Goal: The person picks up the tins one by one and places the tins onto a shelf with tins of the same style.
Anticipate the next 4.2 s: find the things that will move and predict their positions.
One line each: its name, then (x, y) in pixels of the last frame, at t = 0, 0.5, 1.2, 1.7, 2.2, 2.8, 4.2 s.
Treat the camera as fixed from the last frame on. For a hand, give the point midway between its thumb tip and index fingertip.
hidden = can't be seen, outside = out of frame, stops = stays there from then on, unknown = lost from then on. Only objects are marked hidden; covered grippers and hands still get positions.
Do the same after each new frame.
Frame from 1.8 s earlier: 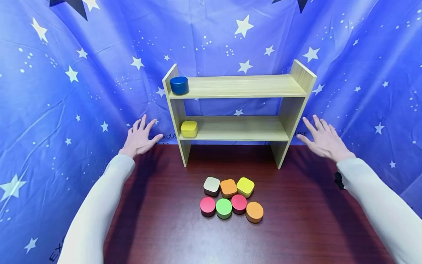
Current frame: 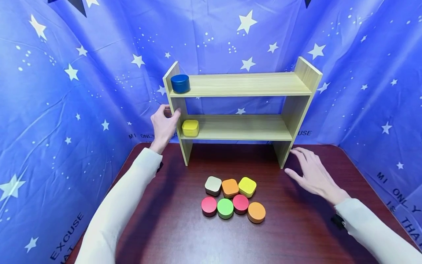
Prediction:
round orange tin: (256, 213) (256, 213) (256, 213) (256, 213) (256, 213) (256, 213) (238, 168)
right hand: (292, 162) (280, 182) (268, 210) (261, 213) (258, 215) (256, 215) (238, 169)

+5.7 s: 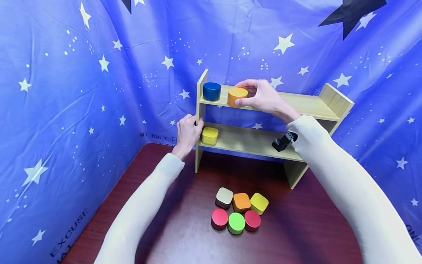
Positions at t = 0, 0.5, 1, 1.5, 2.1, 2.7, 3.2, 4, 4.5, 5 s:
right hand: (238, 96) (234, 92) (233, 92) (246, 95) (273, 122) (275, 172) (269, 202) (265, 219) (262, 219) (259, 222)

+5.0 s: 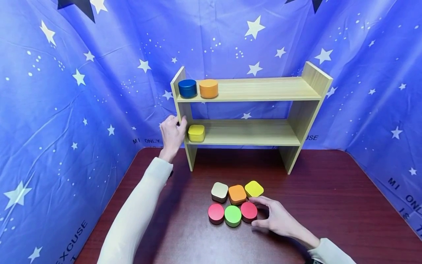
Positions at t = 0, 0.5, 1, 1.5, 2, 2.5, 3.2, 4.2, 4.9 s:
round red tin: (249, 212) (249, 212) (248, 211) (249, 211) (251, 211) (251, 205) (249, 194) (247, 166) (243, 145)
right hand: (253, 214) (251, 214) (250, 213) (250, 214) (252, 213) (252, 206) (249, 196) (248, 166) (244, 145)

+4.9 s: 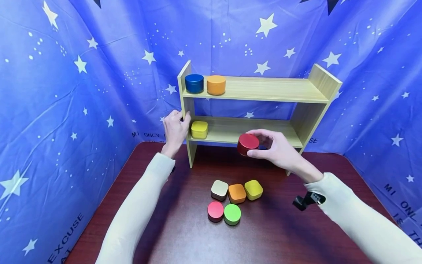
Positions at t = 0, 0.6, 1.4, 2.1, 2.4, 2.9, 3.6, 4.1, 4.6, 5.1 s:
round red tin: (248, 144) (249, 116) (247, 90) (239, 87) stops
right hand: (250, 144) (250, 116) (249, 88) (241, 85) (240, 85) (242, 84) (256, 87) (262, 92) (263, 102) (259, 116)

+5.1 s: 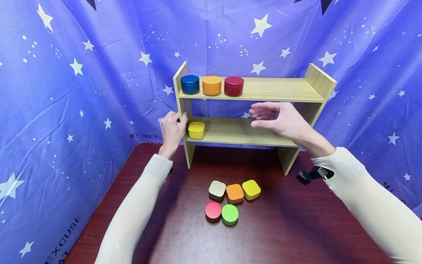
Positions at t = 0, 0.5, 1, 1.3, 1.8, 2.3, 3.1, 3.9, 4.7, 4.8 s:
right hand: (255, 116) (251, 131) (249, 146) (247, 155) (246, 169) (246, 184) (245, 202) (241, 210) (237, 216) (236, 216)

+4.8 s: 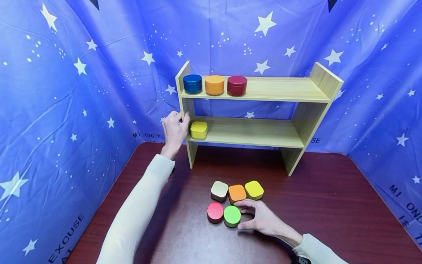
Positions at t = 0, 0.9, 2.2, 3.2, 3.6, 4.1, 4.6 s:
round green tin: (231, 216) (231, 217) (238, 206) (249, 170) (255, 152) (259, 135) (263, 119)
right hand: (238, 218) (233, 219) (240, 207) (252, 170) (257, 152) (261, 134) (265, 118)

